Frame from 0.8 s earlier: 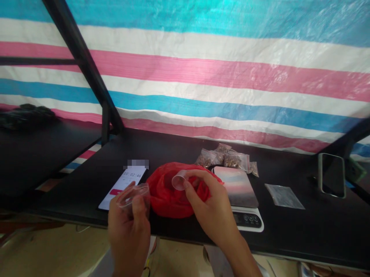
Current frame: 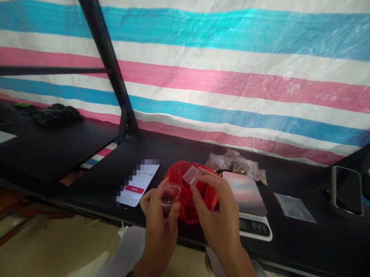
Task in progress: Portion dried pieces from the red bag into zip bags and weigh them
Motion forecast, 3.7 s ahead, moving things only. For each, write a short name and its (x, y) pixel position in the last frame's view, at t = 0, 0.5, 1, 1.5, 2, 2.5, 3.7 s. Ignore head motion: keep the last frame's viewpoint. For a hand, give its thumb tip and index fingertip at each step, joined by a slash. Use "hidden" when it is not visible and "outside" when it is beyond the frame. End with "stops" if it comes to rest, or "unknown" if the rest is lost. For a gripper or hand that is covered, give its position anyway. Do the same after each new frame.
small clear plastic cup: (191, 175) (196, 182) stops
clear zip bag of dried pieces: (169, 199) (183, 223) (254, 215) (267, 194) (271, 199) stops
left hand: (174, 200)/(168, 181) (180, 241)/(181, 193) (232, 244)/(220, 190) (214, 197)/(220, 184) (225, 229)/(243, 231) (223, 217)/(232, 214) (221, 210)/(226, 205)
right hand: (193, 188)/(192, 181) (188, 222)/(186, 205) (240, 200)/(239, 201) (269, 182)/(259, 179) (297, 187)/(279, 186) (284, 185)/(267, 188) (283, 189)/(269, 191)

